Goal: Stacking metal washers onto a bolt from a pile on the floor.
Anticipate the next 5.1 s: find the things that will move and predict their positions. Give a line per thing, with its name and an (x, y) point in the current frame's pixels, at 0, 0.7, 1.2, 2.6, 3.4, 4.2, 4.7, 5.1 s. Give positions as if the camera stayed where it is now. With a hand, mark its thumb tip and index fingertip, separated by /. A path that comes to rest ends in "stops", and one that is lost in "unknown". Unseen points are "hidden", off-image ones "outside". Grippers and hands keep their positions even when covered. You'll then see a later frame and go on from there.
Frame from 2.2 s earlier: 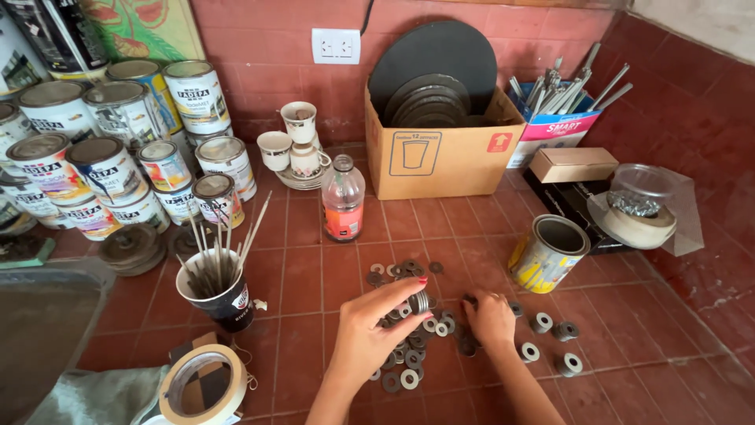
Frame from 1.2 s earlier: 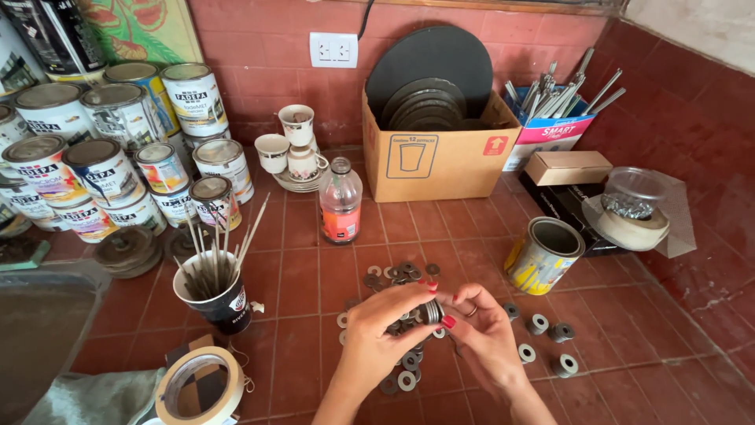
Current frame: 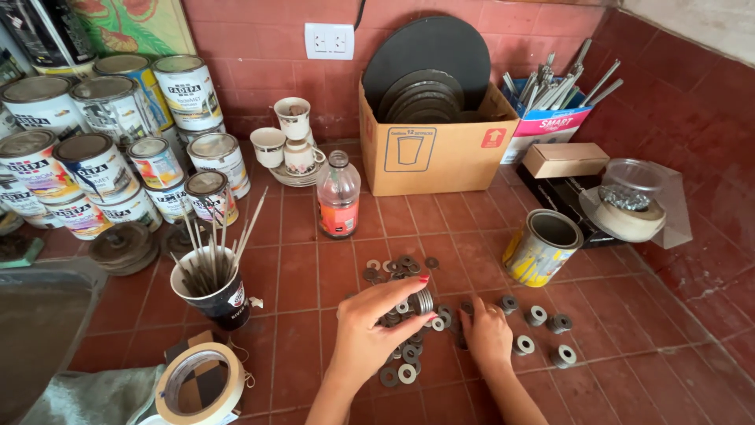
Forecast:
stack of metal washers: (422, 302) (423, 304) (436, 310) (421, 303) (443, 310) (439, 314) (442, 319) (444, 319)
left hand: (436, 316)/(425, 284) (437, 319)/(428, 287) (444, 323)/(441, 293) (432, 317)/(423, 286) (451, 323)/(446, 296) (449, 324)/(442, 296) (451, 332)/(444, 299) (450, 332)/(446, 301)
right hand: (462, 313)/(473, 298) (456, 309)/(465, 292) (453, 312)/(453, 289) (481, 345)/(466, 336) (463, 316)/(467, 277) (452, 329)/(446, 296) (454, 334)/(449, 299) (452, 337)/(451, 301)

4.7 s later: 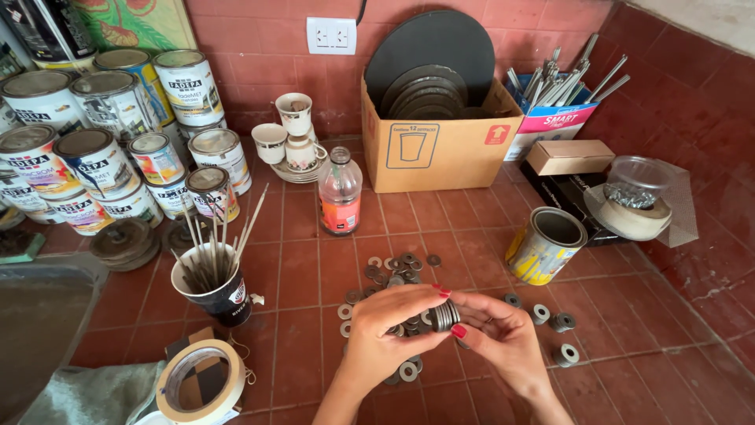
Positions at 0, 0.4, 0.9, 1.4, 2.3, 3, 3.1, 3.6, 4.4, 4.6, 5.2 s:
stack of metal washers: (444, 316) (446, 317) (444, 317) (446, 307) (405, 294) (413, 296) (414, 296) (414, 298) (410, 296) (410, 297) (417, 303)
left hand: (453, 330)/(446, 297) (452, 331)/(448, 299) (451, 331)/(447, 300) (448, 321)/(447, 288) (419, 305)/(410, 276) (423, 304)/(417, 277) (426, 306)/(418, 277) (424, 314)/(414, 278) (421, 312)/(411, 275) (422, 312)/(411, 276) (428, 313)/(417, 282)
right hand: (456, 332)/(451, 296) (453, 335)/(453, 298) (453, 333)/(451, 299) (437, 325)/(428, 293) (421, 297)/(417, 288) (430, 294)/(433, 294) (434, 300)/(430, 294) (442, 297)/(432, 282) (426, 301)/(423, 285) (424, 291)/(429, 271) (436, 313)/(433, 282)

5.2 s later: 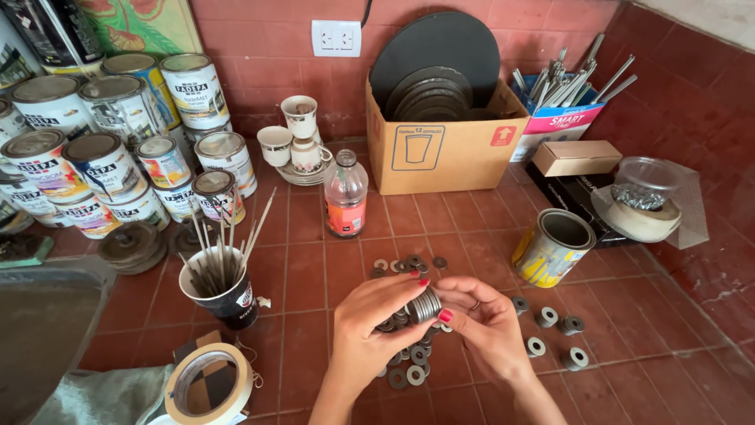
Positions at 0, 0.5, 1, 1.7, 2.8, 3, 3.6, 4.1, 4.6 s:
stack of metal washers: (425, 306) (411, 283) (424, 292) (426, 288) (401, 271) (403, 273) (399, 275) (434, 296) (459, 328)
left hand: (436, 316)/(425, 285) (426, 302)/(411, 264) (437, 308)/(421, 272) (437, 305)/(431, 270) (413, 282)/(403, 254) (415, 284)/(405, 256) (406, 285)/(402, 258) (434, 301)/(441, 283) (450, 326)/(456, 324)
right hand: (443, 315)/(440, 284) (443, 297)/(438, 279) (447, 303)/(436, 284) (444, 290)/(441, 296) (414, 295)/(412, 290) (410, 295)/(408, 287) (422, 282)/(420, 252) (454, 309)/(434, 279) (460, 345)/(435, 337)

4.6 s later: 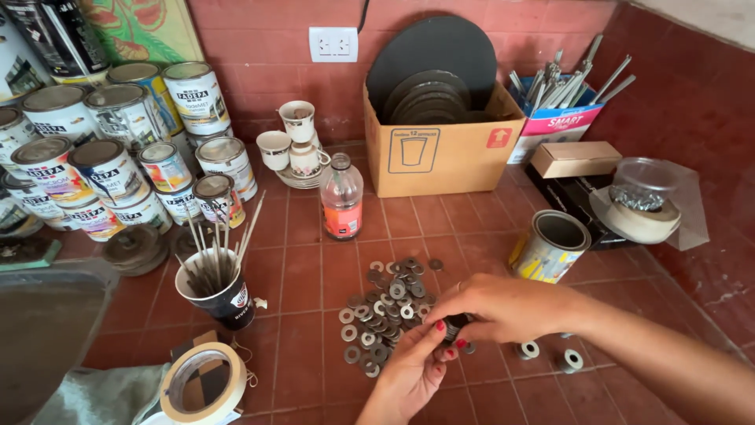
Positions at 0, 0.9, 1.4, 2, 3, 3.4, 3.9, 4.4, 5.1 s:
stack of metal washers: (451, 327) (412, 349) (393, 359) (401, 368) (410, 370) (416, 364) (429, 352) (423, 358) (447, 354)
single metal washer: hidden outside outside (411, 366) hidden hidden hidden hidden hidden
left hand: (444, 326)/(450, 324) (440, 345)/(433, 340) (391, 332)/(402, 344) (389, 337)/(403, 345) (383, 338)/(422, 339) (378, 335)/(431, 333) (419, 354)/(429, 343) (407, 343)/(437, 328) (463, 370)/(466, 346)
right hand: (448, 342)/(423, 335) (439, 373)/(423, 361) outside (414, 361)/(406, 357) (422, 386)/(409, 377) (426, 371)/(418, 370) (428, 367)/(426, 360) (428, 373)/(412, 357) (451, 375)/(435, 332)

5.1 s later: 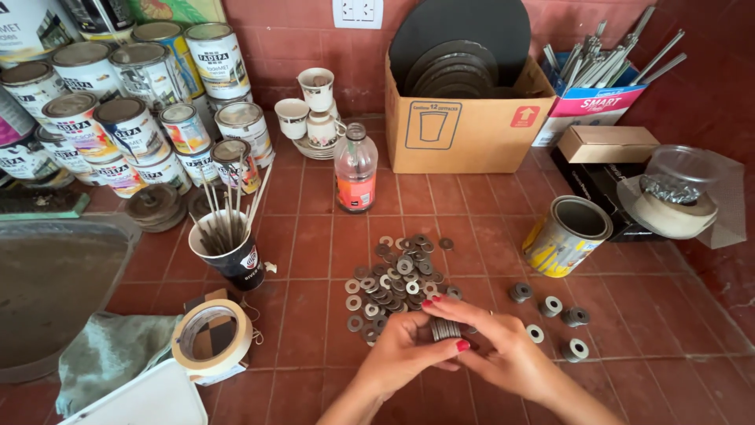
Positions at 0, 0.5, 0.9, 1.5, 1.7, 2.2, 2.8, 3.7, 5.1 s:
stack of metal washers: (446, 329) (451, 346) (454, 351) (448, 351) (447, 353) (448, 354) (457, 360) (486, 285) (488, 261)
left hand: (460, 346)/(466, 324) (468, 372)/(476, 338) (470, 375)/(481, 343) (466, 376)/(473, 351) (469, 383)/(472, 357) (468, 380)/(470, 358) (450, 368)/(462, 352) (444, 409)/(447, 376) (417, 404)/(437, 388)
right hand: (447, 349)/(434, 306) (461, 370)/(460, 332) (468, 377)/(469, 337) (460, 375)/(460, 339) (460, 377)/(462, 345) (459, 379)/(459, 344) (438, 377)/(423, 345) (488, 295)/(476, 287) (514, 302)/(508, 274)

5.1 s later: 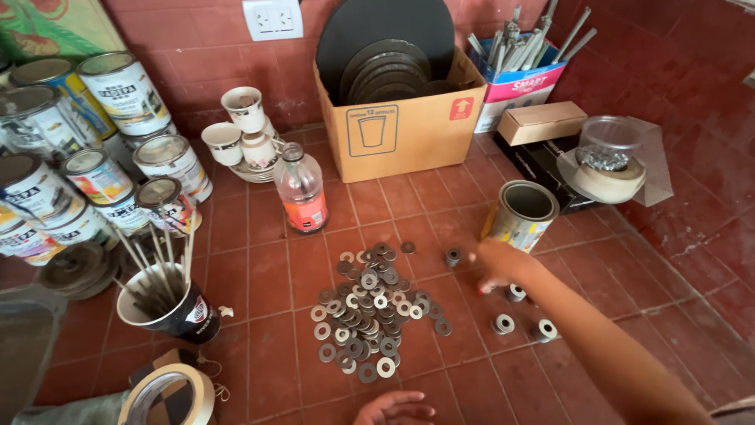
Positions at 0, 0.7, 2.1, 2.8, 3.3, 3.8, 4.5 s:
stack of metal washers: hidden (473, 281) (412, 363) (426, 357) (438, 360) (433, 361) (398, 355)
left hand: (404, 420)/(421, 396) (417, 409)/(427, 386) (380, 316)/(420, 326) (433, 365)/(443, 340) (451, 377)/(453, 349) (448, 379)/(444, 363) (420, 369)/(413, 339)
right hand: (481, 291)/(471, 264) (478, 300)/(468, 282) (425, 380)/(394, 346) (433, 370)/(416, 338) (438, 377)/(432, 330) (435, 381)/(420, 340) (475, 300)/(476, 282)

